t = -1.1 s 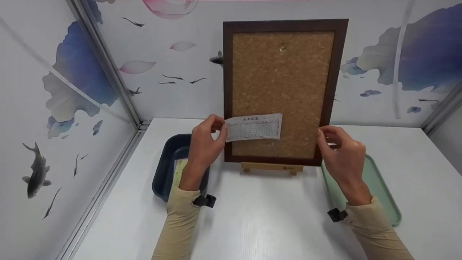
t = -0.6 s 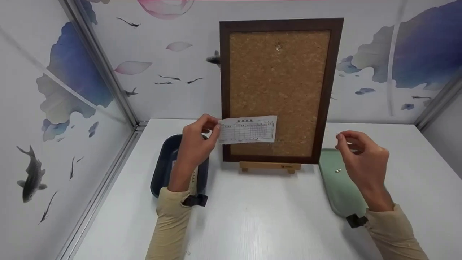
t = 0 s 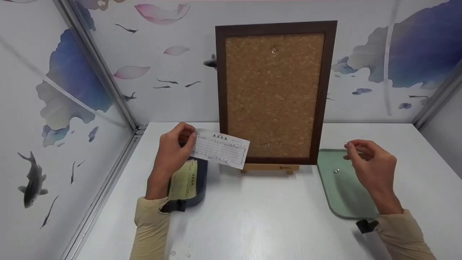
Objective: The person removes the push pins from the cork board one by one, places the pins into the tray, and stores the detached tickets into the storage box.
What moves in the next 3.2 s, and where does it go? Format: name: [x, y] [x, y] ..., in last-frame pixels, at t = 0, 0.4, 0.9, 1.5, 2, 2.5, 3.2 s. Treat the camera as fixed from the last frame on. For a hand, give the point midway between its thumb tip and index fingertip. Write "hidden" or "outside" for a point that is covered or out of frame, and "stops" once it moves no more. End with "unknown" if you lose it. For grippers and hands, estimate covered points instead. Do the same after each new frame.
white paper ticket: [220, 149] [202, 163] [182, 169] [178, 174] [180, 176] [180, 180] [183, 181]
small push pin: [346, 145] [347, 146] [345, 154] [342, 161] [346, 167] [347, 173] [344, 178]
left hand: [201, 135] [196, 137] [178, 141] [186, 149] [190, 151] [194, 158] [194, 158]
right hand: [351, 145] [352, 146] [348, 152] [345, 156] [347, 160] [348, 165] [344, 170]

